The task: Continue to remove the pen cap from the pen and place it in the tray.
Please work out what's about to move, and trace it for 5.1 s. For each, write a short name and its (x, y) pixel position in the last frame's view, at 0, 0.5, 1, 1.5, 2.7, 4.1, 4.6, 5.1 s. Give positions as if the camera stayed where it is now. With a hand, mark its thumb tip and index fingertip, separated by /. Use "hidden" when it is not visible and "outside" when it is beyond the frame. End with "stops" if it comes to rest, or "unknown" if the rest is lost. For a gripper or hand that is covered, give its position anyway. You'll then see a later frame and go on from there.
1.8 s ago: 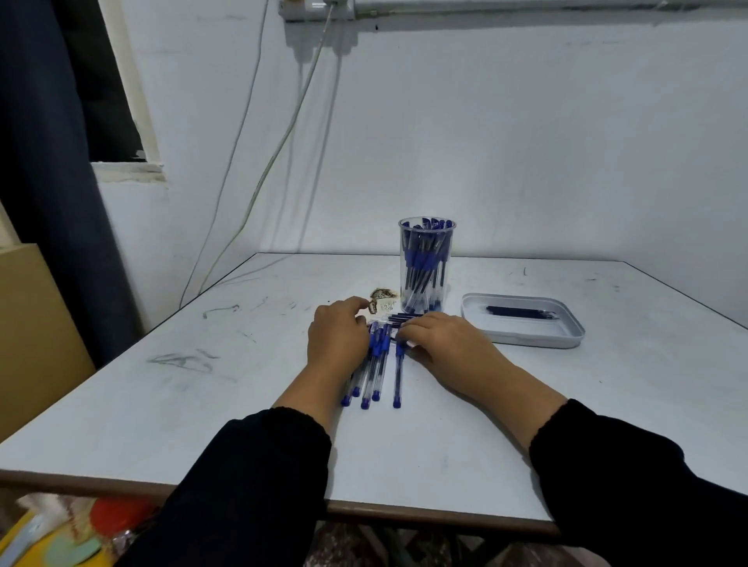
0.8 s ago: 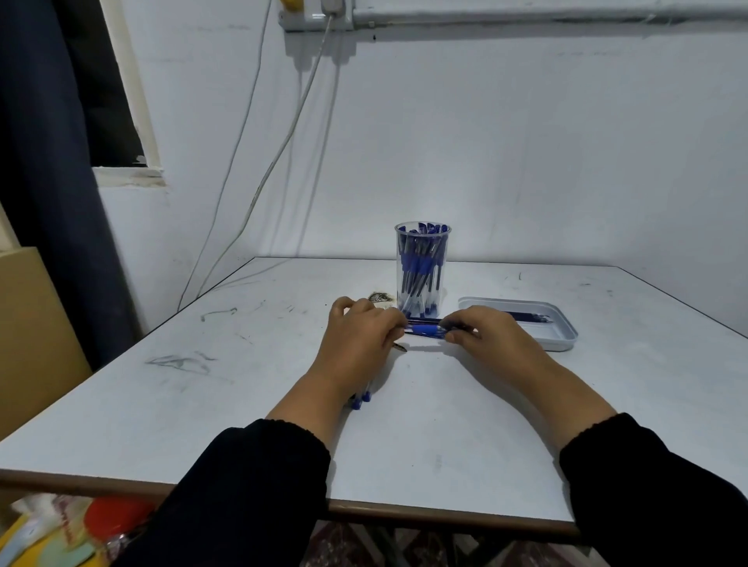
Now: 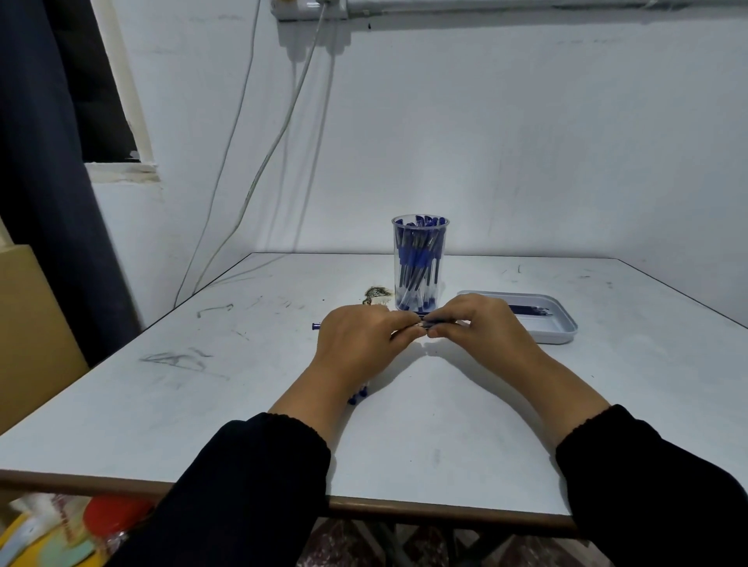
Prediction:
clear pen with blue grip: (372, 326) (357, 318) (379, 320) (377, 319) (378, 319) (366, 318) (365, 319) (353, 308)
clear pen cap with blue clip: (429, 325) (423, 346) stops
small metal pen tip: hidden (405, 314) (425, 319) (427, 318) (427, 319) (434, 346) stops
left hand: (424, 325)/(417, 327) (383, 305)/(388, 303) (407, 319)/(405, 317) (405, 315)/(405, 314) (406, 313)/(405, 312) (395, 308)/(394, 313) (397, 311)/(396, 310) (375, 310)/(379, 307)
right hand: (428, 328)/(422, 319) (430, 335)/(429, 330) (424, 315)/(417, 325) (431, 304)/(421, 318) (427, 312)/(422, 311) (432, 343)/(421, 344) (442, 314)/(429, 308) (460, 303)/(452, 306)

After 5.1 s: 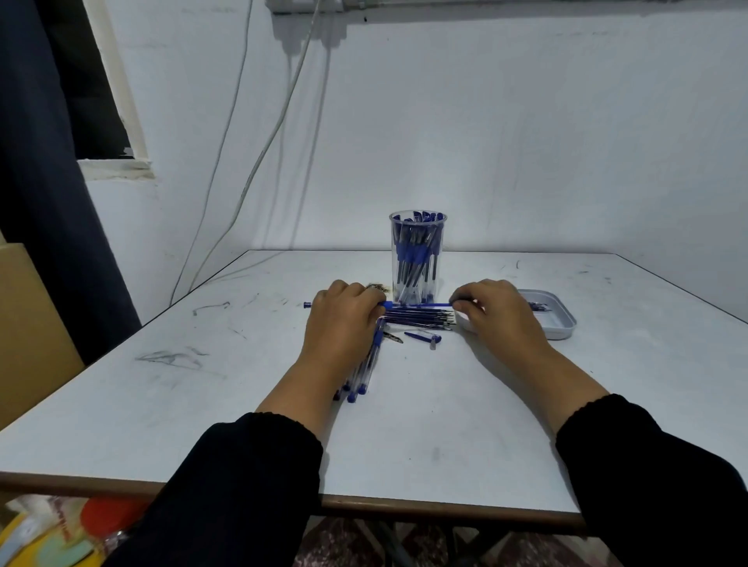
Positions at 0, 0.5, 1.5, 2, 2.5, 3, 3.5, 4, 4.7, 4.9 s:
dark blue ink refill: hidden hidden hidden (504, 307) (489, 288) (440, 307) (438, 303) (432, 306) (426, 302) (412, 307)
left hand: (373, 307)/(376, 304) (362, 302)/(365, 297) (384, 308)/(388, 304) stops
right hand: (458, 300)/(450, 303) (462, 291)/(453, 291) (520, 312)/(503, 300) (513, 319)/(505, 310) (491, 284)/(484, 285) (451, 299)/(441, 302) (455, 298)/(444, 300) (447, 299)/(434, 302) (464, 302)/(450, 297) (445, 302)/(440, 303)

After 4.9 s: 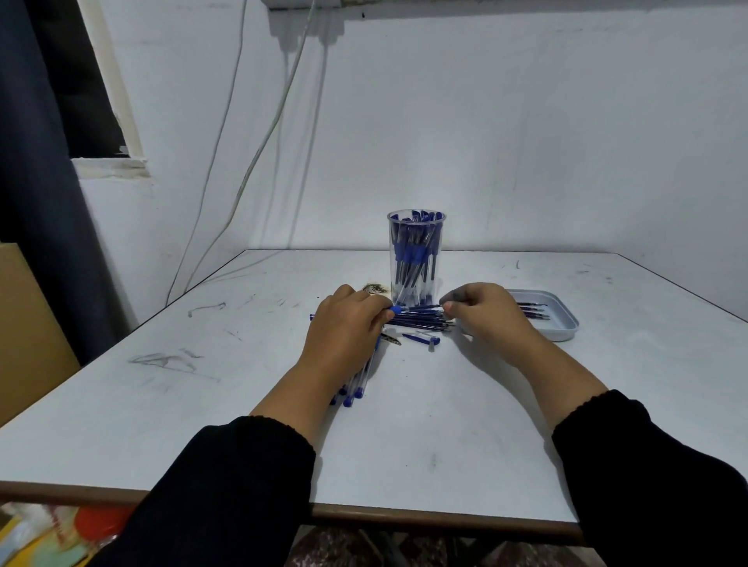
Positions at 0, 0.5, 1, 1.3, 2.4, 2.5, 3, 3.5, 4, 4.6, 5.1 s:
clear pen with blue grip: (359, 313) (366, 315) (362, 314) (363, 314) (371, 313) (371, 313) (372, 312) (372, 311) (372, 311) (354, 303) (340, 298)
clear pen cap with blue clip: (421, 339) (421, 339) (421, 339) (421, 339) (421, 339) (421, 339) (421, 339) (421, 339) (421, 339) (420, 338) (428, 319)
small metal pen tip: (431, 347) (431, 347) (434, 325) (426, 316) (422, 312) (422, 313) (421, 311) (421, 310) (421, 310) (403, 298) (386, 295)
left hand: (386, 309)/(386, 309) (397, 313)/(396, 311) (389, 311)/(389, 310) (391, 312)/(392, 309) (398, 313)/(397, 309) (398, 313)/(396, 309) (398, 312)/(398, 308) (401, 310)/(399, 307) (402, 312)/(400, 307) (379, 301)/(379, 295) (360, 300)/(362, 295)
right hand: (444, 303)/(438, 304) (426, 298)/(423, 326) (433, 325)/(429, 322) (429, 318)/(427, 310) (423, 293)/(418, 325) (422, 296)/(416, 313) (421, 296)/(416, 319) (424, 300)/(422, 326) (418, 298)/(421, 320) (426, 335)/(426, 337) (433, 322)/(426, 324)

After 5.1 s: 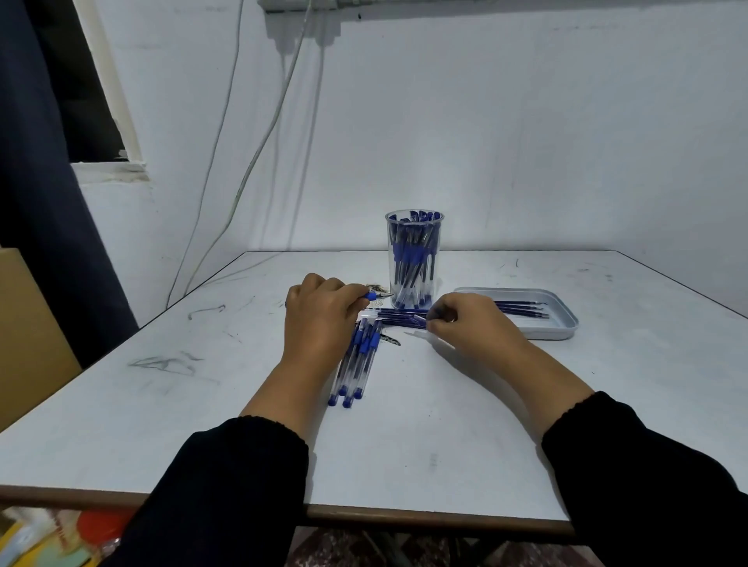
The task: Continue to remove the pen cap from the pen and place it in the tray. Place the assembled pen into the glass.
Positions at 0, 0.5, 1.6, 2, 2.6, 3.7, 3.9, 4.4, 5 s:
clear pen with blue grip: (339, 299) (355, 311) (366, 313) (367, 310) (403, 285) (409, 256) (410, 259) hidden hidden
clear pen cap with blue clip: (427, 319) (419, 313) (415, 313) (414, 308) (450, 275) hidden hidden hidden hidden
small metal pen tip: (385, 296) (400, 312) hidden hidden hidden hidden hidden hidden hidden
bunch of blue pens: (355, 362) (355, 362) (355, 362) (355, 362) (355, 362) (355, 362) (355, 362) (359, 360) (368, 352)
left hand: (359, 301)/(360, 296) (376, 313)/(376, 310) (390, 301)/(369, 321) (391, 304)/(381, 314) (369, 300)/(371, 290) (422, 239)/(395, 215) (417, 240)/(387, 215) (383, 322)/(344, 317) (374, 354)/(357, 350)
right hand: (432, 322)/(425, 324) (422, 314)/(418, 310) (422, 319)/(414, 308) (423, 313)/(416, 300) (456, 273)/(461, 261) (408, 200)/(413, 228) (408, 206)/(407, 218) (417, 330)/(406, 309) (426, 347)/(418, 338)

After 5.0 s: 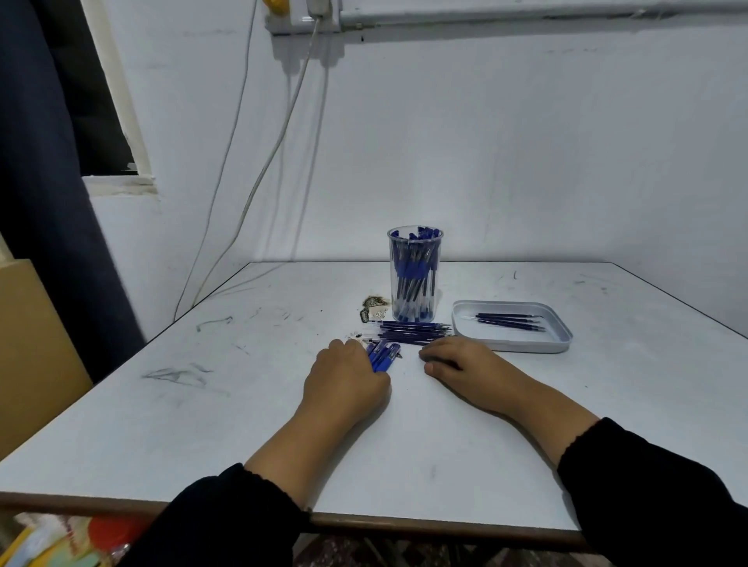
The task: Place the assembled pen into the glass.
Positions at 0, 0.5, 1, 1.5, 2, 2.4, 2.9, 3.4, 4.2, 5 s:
bunch of blue pens: (370, 365) (386, 361) (386, 362) (398, 369) stops
clear pen with blue grip: hidden hidden (386, 353) (383, 341) (375, 328) (372, 332) (367, 331) (345, 329) (378, 332) (378, 332)
clear pen cap with blue clip: hidden hidden hidden (427, 343) (430, 334) (428, 335) (429, 336) (454, 346) hidden hidden
small metal pen tip: hidden hidden hidden hidden hidden hidden hidden (393, 320) (428, 333) (429, 334)
left hand: (377, 367)/(361, 363) (388, 365)/(394, 340) (367, 343)/(378, 344) (381, 330)/(391, 330) (408, 333)/(407, 331) (411, 334)/(410, 335) (419, 336)/(411, 336) (384, 316)/(386, 315) (405, 336)/(407, 329) (404, 335)/(404, 331)
right hand: (426, 360)/(418, 351) (435, 348)/(419, 337) (433, 348)/(422, 342) (430, 336)/(420, 328) (426, 332)/(417, 331) (422, 334)/(414, 327) (428, 337)/(420, 329) (458, 338)/(466, 352) (424, 325)/(421, 341) (427, 321)/(422, 339)

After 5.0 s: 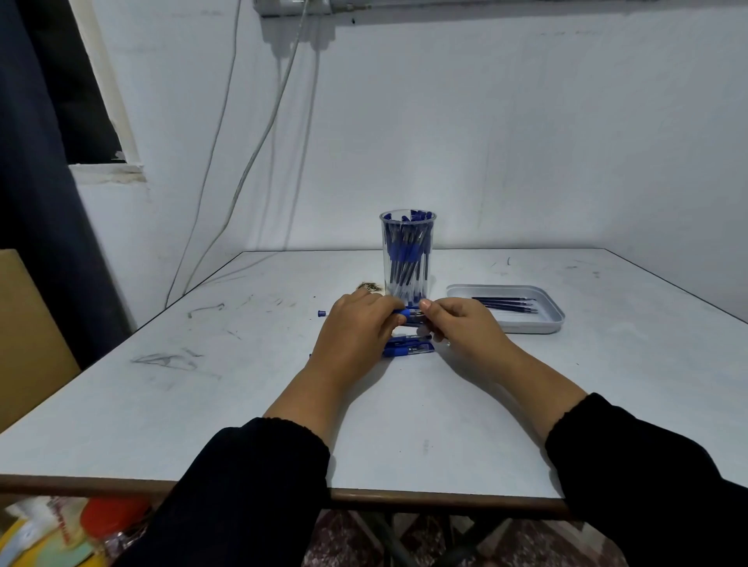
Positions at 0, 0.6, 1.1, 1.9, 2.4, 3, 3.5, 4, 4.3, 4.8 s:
clear pen with blue grip: (370, 313) (370, 313) (359, 311) (360, 311) (364, 312) (354, 308) (328, 303) (330, 304) (332, 305) (355, 308)
small metal pen tip: (422, 313) (421, 313) (440, 319) (438, 335) stops
blue ink refill: hidden hidden hidden hidden (413, 311) (410, 305) (425, 299) (409, 306) (410, 308) hidden
left hand: (397, 315)/(397, 312) (397, 314)/(396, 312) (389, 309)/(389, 307) (390, 312)/(390, 307) (392, 316)/(393, 312) (382, 310)/(384, 304) (351, 301)/(356, 299) (353, 304)/(357, 301) (357, 304)/(359, 302) (379, 312)/(384, 309)
right hand: (420, 301)/(415, 319) (422, 316)/(418, 310) (442, 319)/(433, 317) (444, 332)/(433, 328) (427, 310)/(421, 307) (442, 300)/(435, 301) (465, 290)/(458, 294) (441, 297)/(435, 296) (451, 287)/(444, 290) (507, 310)/(493, 297)

